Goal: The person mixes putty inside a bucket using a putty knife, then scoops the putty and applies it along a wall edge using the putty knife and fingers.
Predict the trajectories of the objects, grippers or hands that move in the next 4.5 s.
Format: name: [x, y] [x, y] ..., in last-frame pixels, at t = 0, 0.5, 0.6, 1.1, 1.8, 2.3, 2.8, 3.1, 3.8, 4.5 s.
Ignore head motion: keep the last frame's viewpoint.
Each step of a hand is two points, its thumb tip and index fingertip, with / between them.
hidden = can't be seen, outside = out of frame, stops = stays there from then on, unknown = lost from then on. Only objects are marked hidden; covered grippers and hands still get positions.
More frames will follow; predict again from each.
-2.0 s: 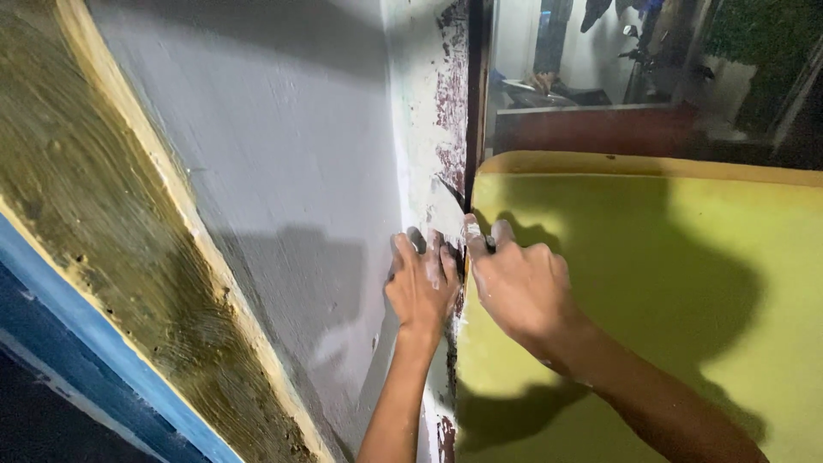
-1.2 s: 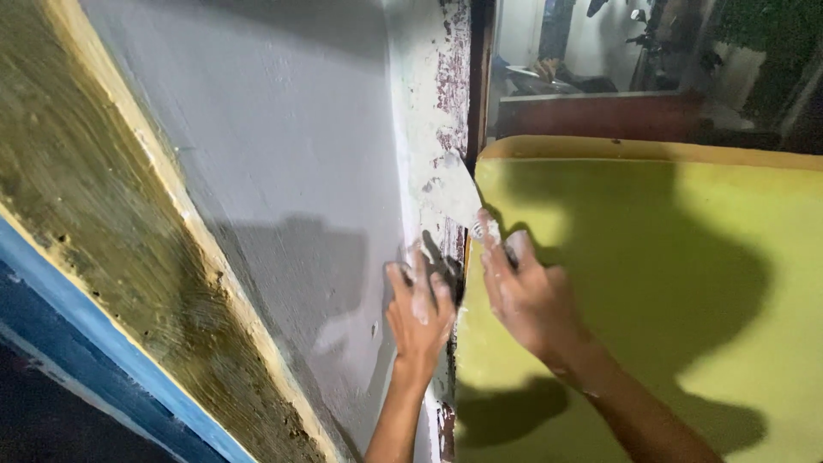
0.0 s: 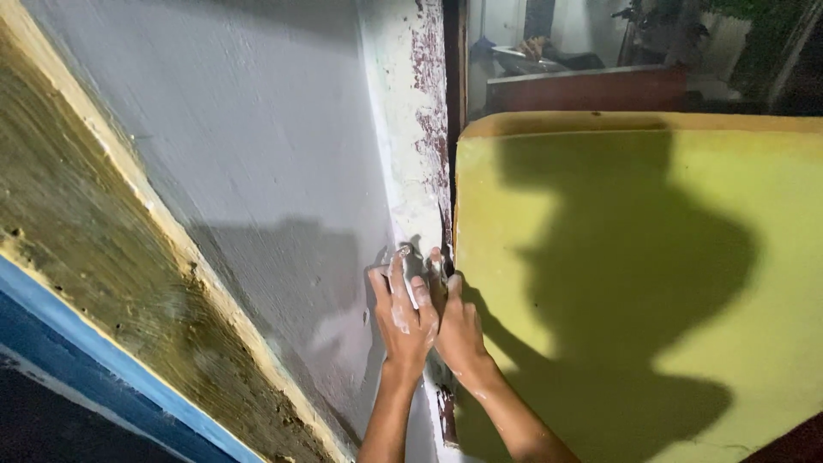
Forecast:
putty knife with yellow and black handle: [431, 244] [432, 232] [432, 234] [424, 238] [437, 232] [434, 244] [438, 257] [439, 255] [449, 306] [448, 316]
left hand: [418, 277]/[399, 254] [412, 278]/[394, 258] [410, 280]/[394, 260] [410, 273]/[392, 251] [409, 281]/[390, 260] [415, 276]/[397, 253] [411, 286]/[395, 262] [421, 284]/[406, 256] [422, 289]/[409, 260] [402, 287]/[407, 289]
right hand: [419, 291]/[430, 270] [454, 286]/[443, 233] [448, 286]/[439, 232] [418, 282]/[435, 269] [443, 272]/[443, 227] [422, 281]/[446, 280] [448, 317]/[448, 263] [428, 297]/[447, 261] [451, 343]/[466, 305] [448, 346]/[461, 315]

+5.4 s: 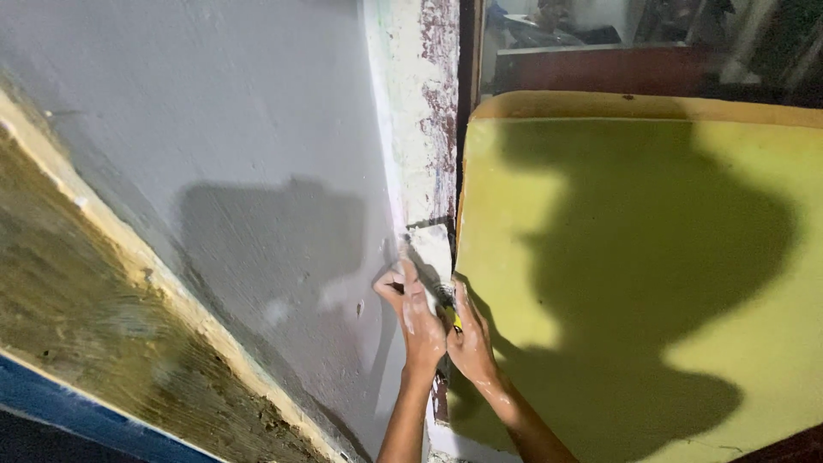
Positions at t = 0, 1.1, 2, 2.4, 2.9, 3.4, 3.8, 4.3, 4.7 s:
putty knife with yellow and black handle: [442, 283] [431, 282] [426, 284] [430, 248] [424, 273] [423, 286] [434, 258] [431, 297] [435, 223]
left hand: [416, 292]/[405, 252] [424, 297]/[402, 262] [424, 306]/[400, 271] [421, 313]/[400, 275] [424, 319]/[403, 286] [419, 325]/[399, 289] [419, 329]/[397, 293] [416, 333]/[402, 291] [413, 333]/[401, 296]
right hand: [454, 322]/[462, 280] [427, 306]/[414, 304] [427, 319]/[409, 317] [415, 310]/[411, 275] [410, 308]/[418, 296] [423, 320]/[421, 303] [425, 290]/[433, 273] [438, 341]/[436, 329] [424, 246]/[436, 242]

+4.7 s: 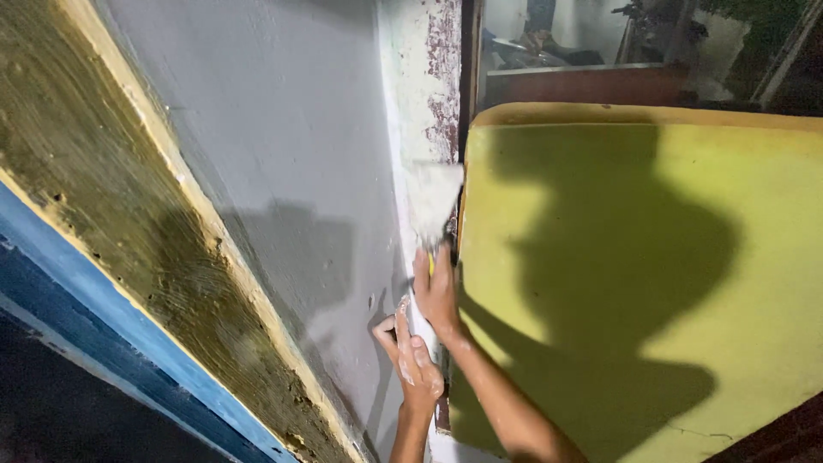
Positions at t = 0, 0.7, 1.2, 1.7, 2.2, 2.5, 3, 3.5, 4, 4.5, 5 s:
putty knife with yellow and black handle: [431, 231] [428, 281] [426, 280] [428, 228] [426, 257] [438, 251] [447, 235] [443, 220] [447, 221] [439, 221] [436, 219]
left hand: [413, 339]/[400, 303] [414, 340]/[404, 304] [410, 342]/[403, 307] [409, 340]/[400, 309] [408, 326]/[399, 290] [407, 300]/[397, 261] [403, 255]/[397, 217] [408, 248]/[398, 207] [430, 214]/[419, 180] [421, 213]/[417, 218] [417, 209]/[410, 209]
right hand: [420, 254]/[432, 250] [416, 317]/[421, 302] [422, 306]/[427, 296] [417, 246]/[428, 246] [428, 287]/[431, 280] [447, 288]/[453, 265] [462, 271]/[465, 240] [461, 261]/[461, 226] [469, 263]/[462, 229] [464, 262]/[454, 229] [461, 259]/[450, 229]

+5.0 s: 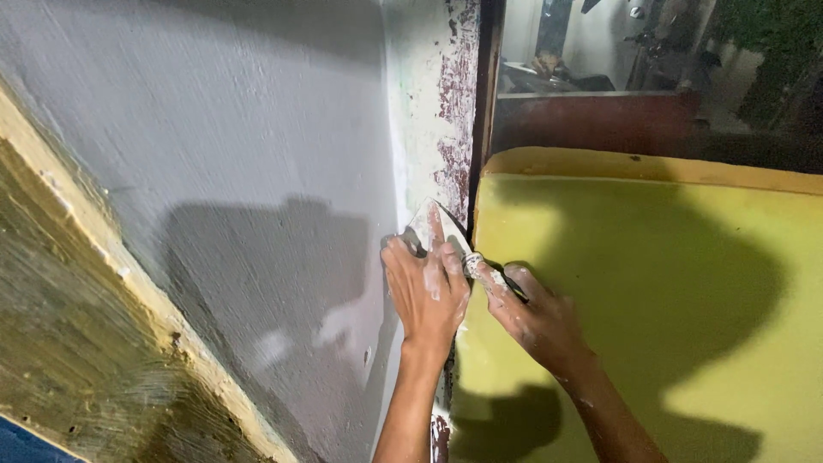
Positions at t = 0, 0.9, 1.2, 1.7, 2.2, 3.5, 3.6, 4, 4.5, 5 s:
putty knife with yellow and black handle: [467, 257] [498, 285] [496, 292] [496, 300] [483, 295] [451, 257] [450, 260] [455, 285] [450, 249] [446, 270]
left hand: [450, 247]/[439, 245] [457, 243]/[431, 211] [468, 246]/[431, 207] [469, 252]/[429, 211] [478, 247]/[427, 198] [463, 305]/[441, 277] [463, 309]/[440, 280] [458, 310]/[438, 281] [454, 313]/[432, 283] [453, 322]/[431, 293]
right hand: [492, 298]/[483, 268] [527, 331]/[521, 298] [526, 338]/[520, 303] [522, 346]/[518, 307] [508, 346]/[510, 308] [440, 312]/[462, 271] [440, 310]/[465, 271] [457, 320]/[479, 315] [436, 303]/[450, 280] [423, 329]/[443, 314]

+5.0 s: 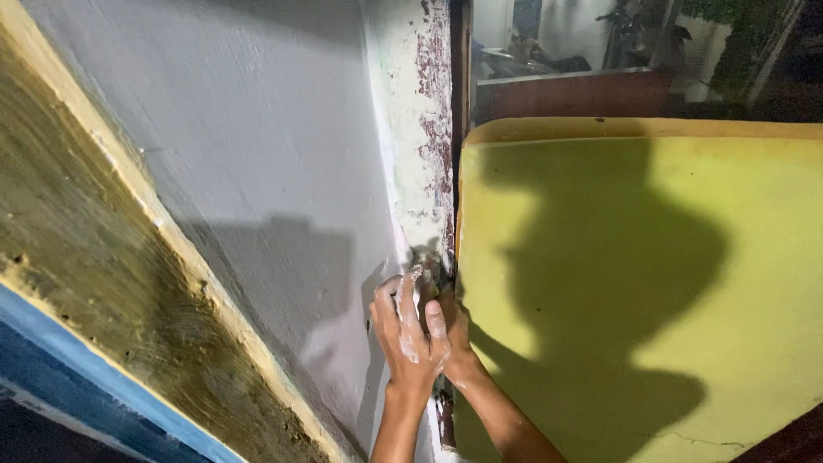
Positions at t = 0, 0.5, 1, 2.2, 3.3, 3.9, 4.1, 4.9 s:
putty knife with yellow and black handle: [427, 251] [431, 274] [453, 241] [447, 240] [464, 90] [501, 82] [506, 79] [465, 88]
left hand: [432, 301]/[409, 274] [423, 322]/[405, 295] [417, 328]/[400, 299] [419, 266]/[399, 236] [437, 186]/[406, 143] [431, 169]/[402, 119] [432, 164]/[400, 120] [424, 166]/[393, 125]
right hand: [406, 311]/[426, 295] [429, 320]/[442, 279] [476, 285]/[469, 253] [501, 285]/[470, 255] [515, 132]/[485, 100] [571, 123]/[526, 91] [572, 121]/[528, 85] [520, 125]/[475, 78]

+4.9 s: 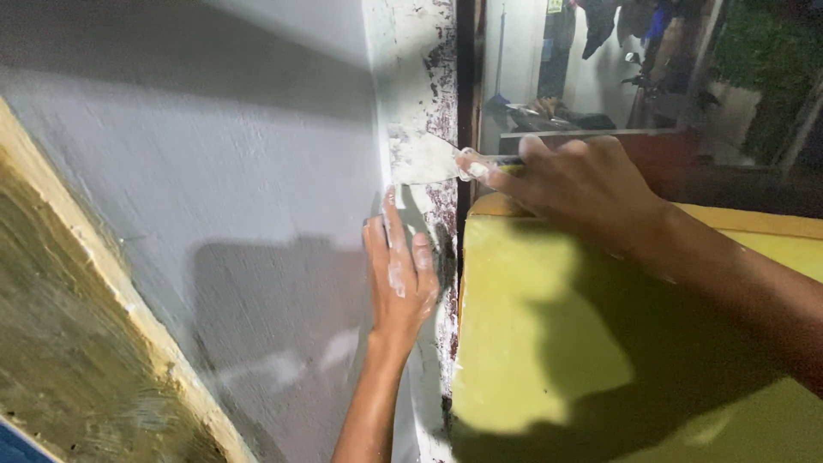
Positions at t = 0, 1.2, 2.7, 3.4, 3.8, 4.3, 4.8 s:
putty knife with yellow and black handle: [455, 163] [460, 169] [468, 128] [477, 71] [489, 81] [550, 110] [522, 203]
left hand: [418, 233]/[391, 195] [417, 236]/[387, 198] [433, 196]/[407, 143] [421, 185]/[396, 138] [414, 191]/[388, 142] [427, 219]/[410, 177] [417, 273]/[406, 237]
right hand: [510, 197]/[463, 155] [519, 204]/[482, 172] [533, 143]/[482, 125] [546, 101]/[495, 71] [554, 105]/[506, 70] [657, 161]/[591, 123] [584, 240]/[542, 204]

